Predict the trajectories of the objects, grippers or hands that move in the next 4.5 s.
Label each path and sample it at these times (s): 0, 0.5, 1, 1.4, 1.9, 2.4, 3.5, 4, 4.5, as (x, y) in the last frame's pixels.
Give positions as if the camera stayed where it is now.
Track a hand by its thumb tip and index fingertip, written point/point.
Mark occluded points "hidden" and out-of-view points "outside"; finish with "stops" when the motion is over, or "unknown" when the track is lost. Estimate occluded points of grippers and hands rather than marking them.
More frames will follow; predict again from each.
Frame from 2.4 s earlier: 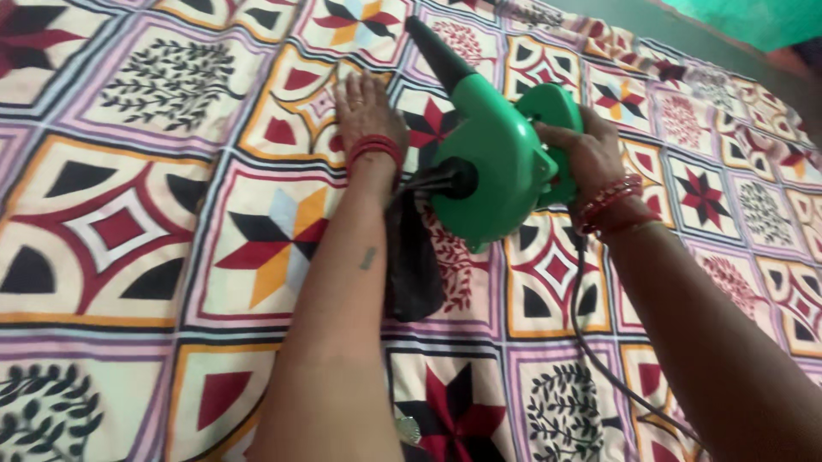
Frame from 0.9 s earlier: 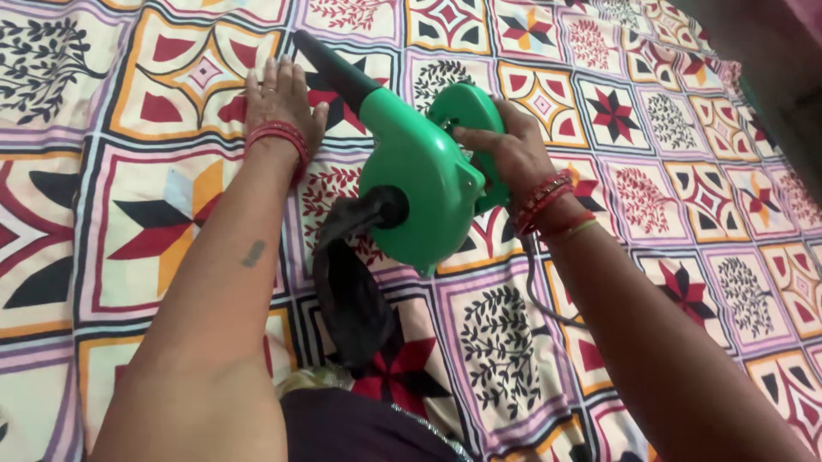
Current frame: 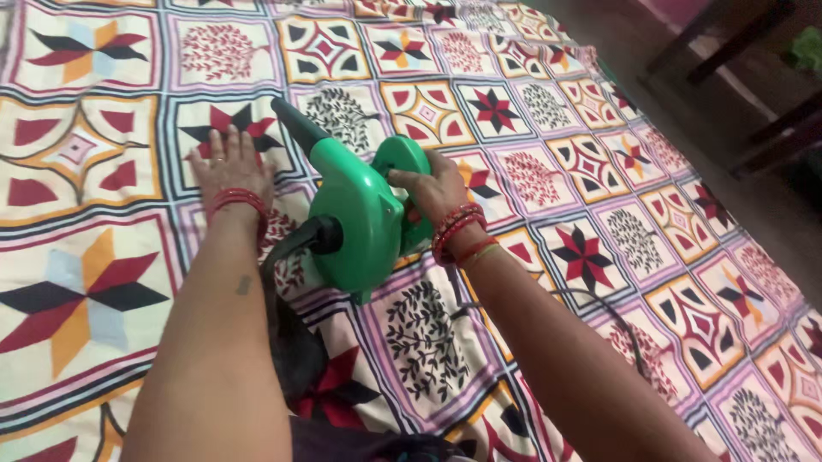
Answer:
green electric air blower: (357, 216) (368, 207) (364, 192) (364, 182) (363, 168) (361, 163) (350, 141) (344, 133) (336, 118)
left hand: (269, 160)/(243, 130) (270, 159)/(240, 126) (293, 164)/(256, 128) (309, 162)/(275, 122) (313, 156)/(288, 126) (306, 149)/(287, 117) (296, 132)/(268, 96) (276, 122)/(246, 93) (255, 116)/(220, 87)
right hand: (392, 175)/(399, 165) (408, 168)/(414, 162) (399, 151)/(407, 147) (398, 145)/(408, 145) (398, 132)/(409, 133) (388, 123)/(392, 112) (374, 96)/(373, 85) (361, 86)/(363, 74) (360, 74)/(368, 76)

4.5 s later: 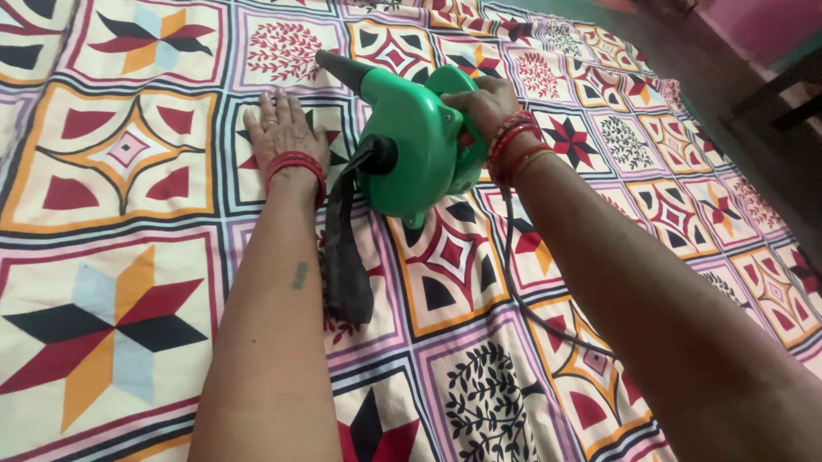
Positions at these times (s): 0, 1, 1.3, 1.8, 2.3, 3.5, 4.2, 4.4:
green electric air blower: (411, 141) (406, 133) (406, 133) (395, 128) (382, 129) (330, 133) (313, 123) (312, 120)
left hand: (320, 127)/(287, 92) (294, 119)/(260, 84) (292, 119)/(259, 83) (290, 120)/(258, 85) (289, 118)/(252, 85) (253, 121)/(215, 81) stops
right hand: (447, 96)/(453, 98) (431, 84)/(428, 65) (429, 83)/(426, 65) (412, 76)/(408, 54) (393, 69)/(394, 45) (343, 70)/(348, 69) (326, 59)/(327, 47) (326, 61)/(324, 47)

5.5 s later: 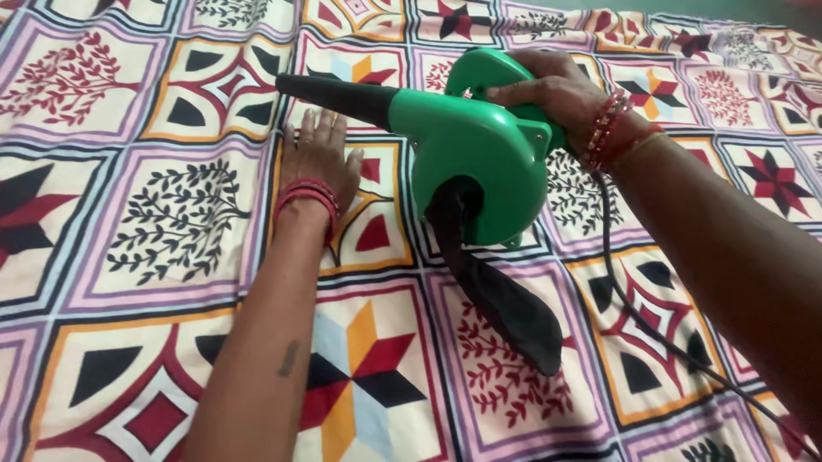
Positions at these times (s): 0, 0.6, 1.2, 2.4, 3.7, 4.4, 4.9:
green electric air blower: (478, 163) (445, 148) (426, 147) (404, 147) (409, 154) (400, 144) (377, 135)
left hand: (359, 150)/(338, 111) (353, 144)/(330, 106) (345, 140)/(320, 100) (308, 126)/(266, 88) (266, 113)/(232, 74) (263, 111)/(227, 71) (255, 107)/(219, 72)
right hand: (496, 99)/(487, 73) (458, 79)/(450, 55) (445, 79)/(444, 56) (430, 86)/(429, 71) (426, 83)/(421, 67) (413, 73)/(412, 60) (389, 63)/(394, 50)

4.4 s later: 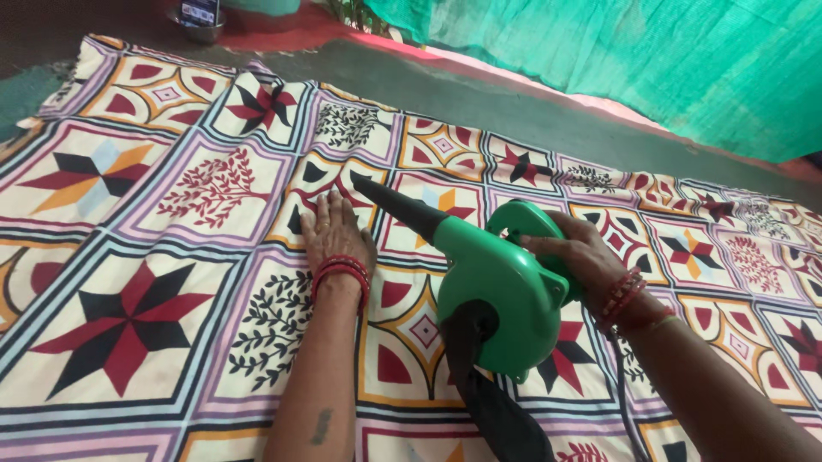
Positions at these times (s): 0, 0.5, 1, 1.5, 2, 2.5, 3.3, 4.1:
green electric air blower: (501, 291) (479, 278) (470, 267) (451, 261) (440, 254) (423, 245) (405, 236) (389, 228)
left hand: (365, 230)/(341, 194) (357, 225)/(333, 192) (337, 213)/(312, 191) (335, 216)/(312, 197) (314, 220)/(281, 190) (317, 215)/(274, 190) stops
right hand: (526, 239)/(517, 222) (503, 227)/(501, 210) (493, 217)/(486, 203) (464, 207)/(460, 192) (456, 201)/(454, 192) (442, 195)/(440, 184) (418, 181)/(414, 172) (396, 180)/(395, 167)

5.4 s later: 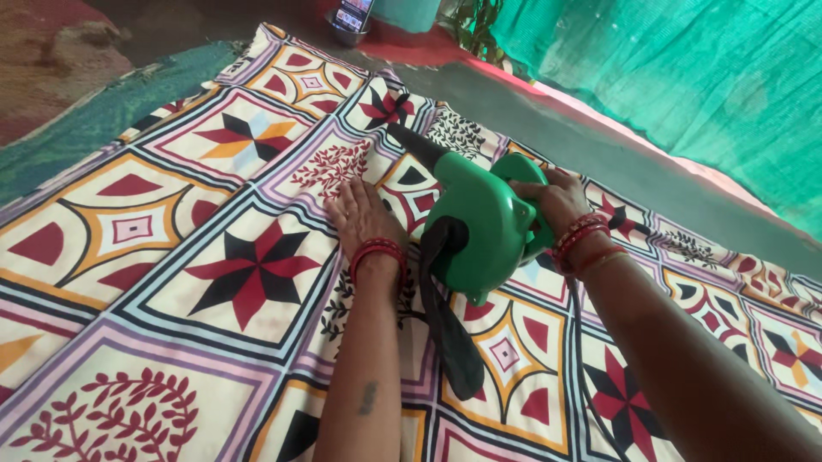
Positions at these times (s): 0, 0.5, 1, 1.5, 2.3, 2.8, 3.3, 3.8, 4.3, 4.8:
green electric air blower: (479, 222) (470, 220) (473, 211) (475, 210) (468, 211) (467, 213) (465, 218) (465, 231) (469, 243) (475, 258)
right hand: (516, 185)/(517, 182) (513, 185)/(517, 186) (513, 182)/(514, 183) (513, 183)/(517, 188) (500, 174)/(497, 162) (494, 171)/(488, 158) (492, 174)/(487, 161) (488, 186)/(483, 171) (492, 198)/(487, 181) (503, 215)/(496, 201)

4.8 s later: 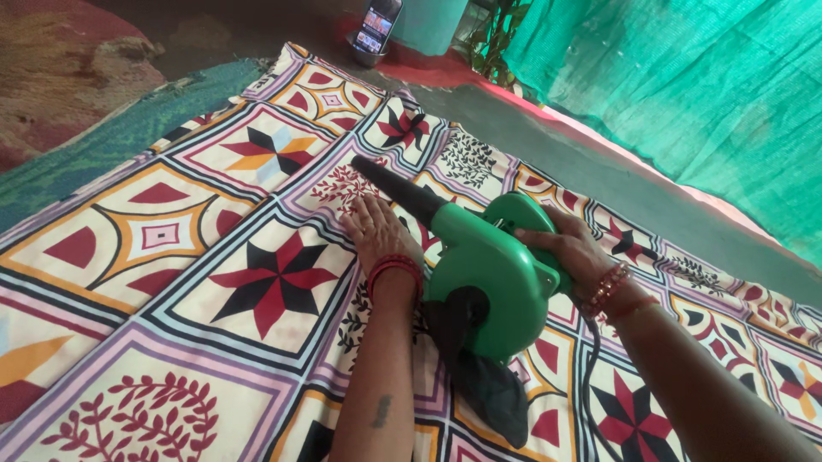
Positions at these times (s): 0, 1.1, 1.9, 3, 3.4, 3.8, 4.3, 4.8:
green electric air blower: (491, 276) (509, 309) (500, 324) (517, 342) (521, 374) (525, 393) (529, 406) (531, 415)
left hand: (398, 227)/(373, 195) (420, 226)/(409, 191) (433, 271)/(431, 230) (428, 311)/(406, 271) stops
right hand: (520, 235)/(513, 221) (555, 281)/(550, 264) (551, 291)/(552, 281) (568, 318)/(564, 301) (574, 345)/(568, 325) (578, 355)/(569, 328) (577, 365)/(566, 333) (574, 370)/(562, 336)

